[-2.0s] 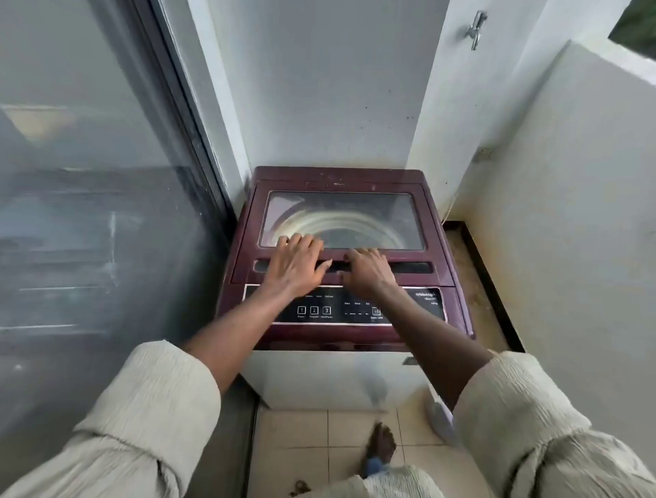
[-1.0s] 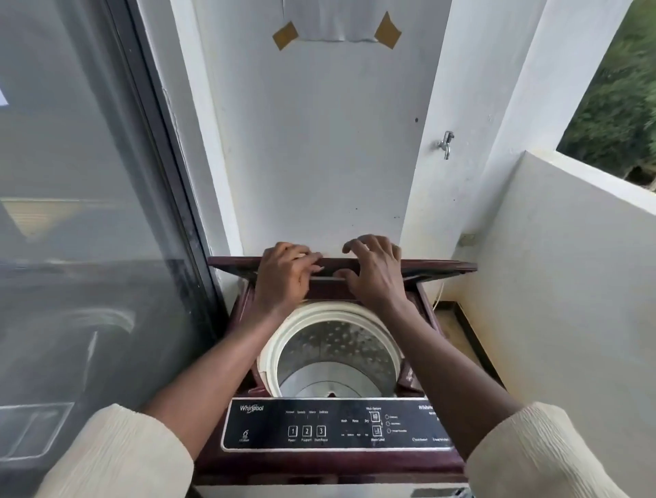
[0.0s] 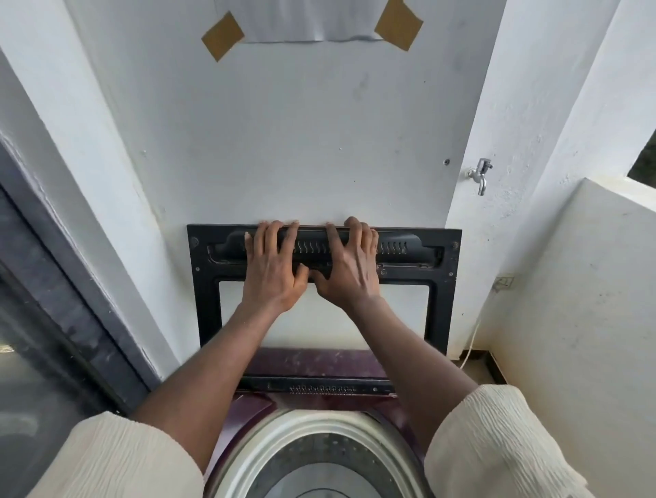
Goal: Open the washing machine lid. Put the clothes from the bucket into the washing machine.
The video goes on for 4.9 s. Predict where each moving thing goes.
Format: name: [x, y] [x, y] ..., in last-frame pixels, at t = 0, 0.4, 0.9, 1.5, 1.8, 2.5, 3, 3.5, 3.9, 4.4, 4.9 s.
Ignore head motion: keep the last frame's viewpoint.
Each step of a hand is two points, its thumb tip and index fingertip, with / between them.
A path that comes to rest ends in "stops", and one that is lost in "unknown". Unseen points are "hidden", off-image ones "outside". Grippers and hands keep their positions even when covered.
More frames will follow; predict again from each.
maroon washing machine lid with glass window: [323, 313] [327, 300] [316, 287] stops
light blue denim garment: hidden hidden outside outside outside outside outside [605, 480] [335, 405] outside outside
left hand: [300, 265]/[292, 226] [293, 287]/[265, 240] [256, 471]/[239, 420] outside outside outside outside outside [381, 463]/[356, 426] outside outside
right hand: [312, 271]/[334, 227] [307, 287]/[340, 238] [342, 496]/[370, 422] outside outside outside outside outside outside/[374, 466] outside outside

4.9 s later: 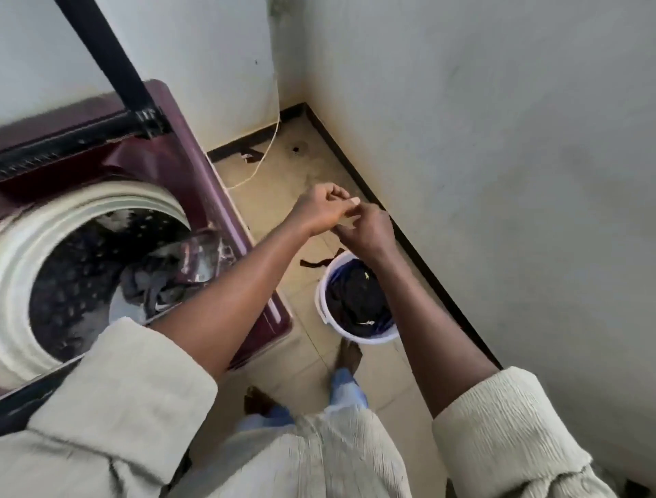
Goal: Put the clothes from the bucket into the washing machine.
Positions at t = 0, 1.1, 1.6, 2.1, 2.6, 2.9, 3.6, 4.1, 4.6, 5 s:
black garment with yellow mark: [361, 298] [336, 322] [335, 314] [381, 260] [96, 113] [17, 253] [42, 314] hidden hidden hidden
royal blue satin cloth: [343, 275] [343, 275] [343, 275] [343, 275] [343, 275] [343, 275] [343, 275] [343, 275] [367, 288] [360, 295]
left hand: [356, 201]/[350, 202] [362, 287]/[356, 296] [360, 281]/[363, 283] [394, 226]/[392, 231] [6, 105]/[3, 91] outside [157, 227]/[151, 211] [383, 248]/[376, 234] [375, 284]/[352, 277] [368, 279]/[344, 285]
right hand: [331, 225]/[343, 209] [352, 307]/[351, 307] [357, 294]/[362, 285] [384, 240]/[388, 219] [39, 145]/[76, 83] outside/[1, 177] [159, 221]/[172, 214] [397, 243]/[401, 245] [376, 285]/[395, 281] [361, 288]/[381, 289]

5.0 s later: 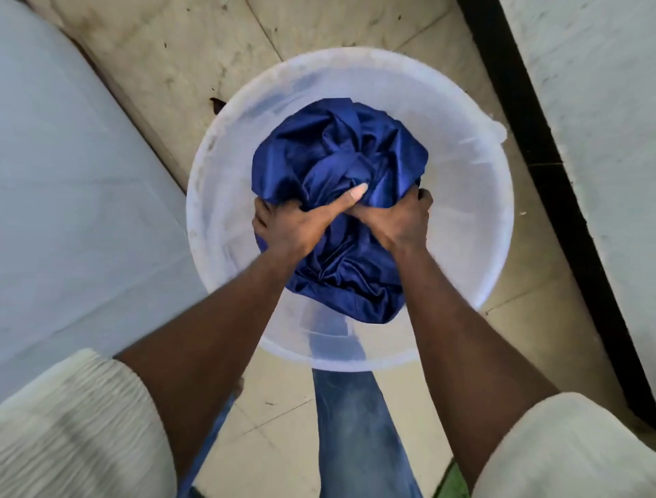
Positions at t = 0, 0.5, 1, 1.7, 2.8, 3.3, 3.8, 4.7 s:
royal blue satin cloth: [340, 205] [355, 217] [350, 223] [336, 222] [402, 252] hidden hidden hidden
left hand: [355, 177]/[300, 179] [361, 236]/[332, 204] [349, 184]/[292, 197] [354, 198]/[298, 175] [443, 245]/[366, 204] unknown
right hand: [336, 200]/[399, 184] [356, 168]/[386, 173] [354, 218]/[423, 206] [347, 260]/[364, 227] unknown

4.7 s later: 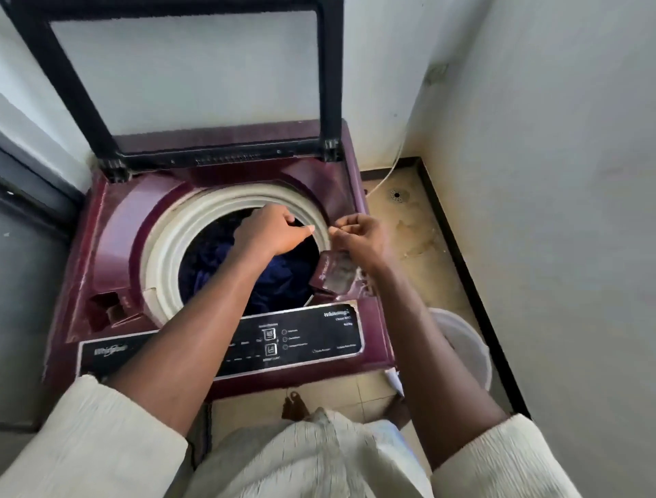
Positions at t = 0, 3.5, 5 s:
dark brown satin cloth: hidden [280, 46] [244, 271]
left hand: [316, 226]/[293, 225] [178, 86]/[190, 82] [261, 233]/[254, 224]
right hand: [329, 232]/[335, 232] [313, 69]/[310, 92] [245, 222]/[263, 207]

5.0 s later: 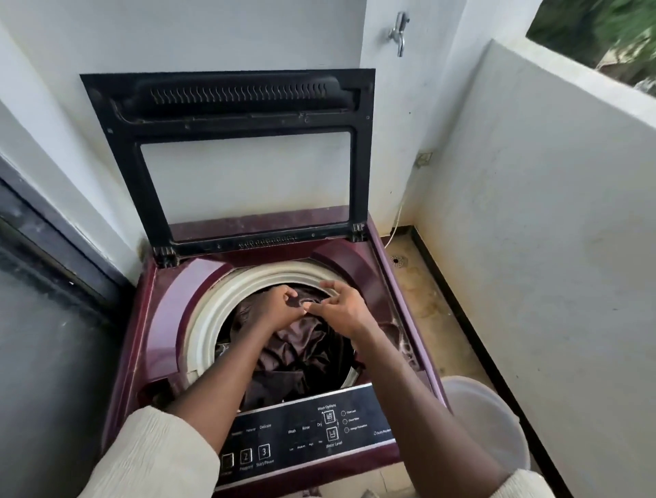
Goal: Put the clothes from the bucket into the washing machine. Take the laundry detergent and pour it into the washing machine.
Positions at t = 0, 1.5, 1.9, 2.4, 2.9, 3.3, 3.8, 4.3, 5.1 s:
left hand: [306, 311]/[297, 302] outside outside outside [623, 269]/[628, 261] outside outside outside outside
right hand: [305, 304]/[316, 288] outside outside outside outside outside outside outside outside

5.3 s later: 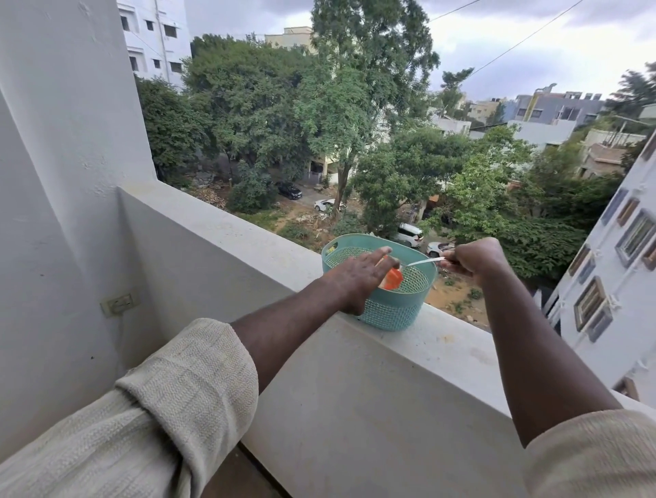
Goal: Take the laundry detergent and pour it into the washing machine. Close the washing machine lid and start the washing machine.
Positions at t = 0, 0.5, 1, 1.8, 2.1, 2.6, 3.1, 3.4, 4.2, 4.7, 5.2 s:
metal spoon: [424, 262] [434, 250] [257, 297] outside outside outside [261, 309] [432, 239] [400, 264] [412, 285] hidden
left hand: [355, 299]/[395, 256] [379, 319]/[370, 244] [138, 257]/[190, 286] outside outside outside [167, 271]/[229, 281] [353, 219]/[364, 248] [341, 224]/[358, 252] [210, 298]/[202, 293] unknown
right hand: [450, 256]/[448, 259] [475, 245]/[478, 249] [307, 278]/[306, 278] outside outside outside [333, 287]/[331, 282] [480, 224]/[481, 216] [400, 265]/[416, 256] [315, 259]/[329, 245] unknown

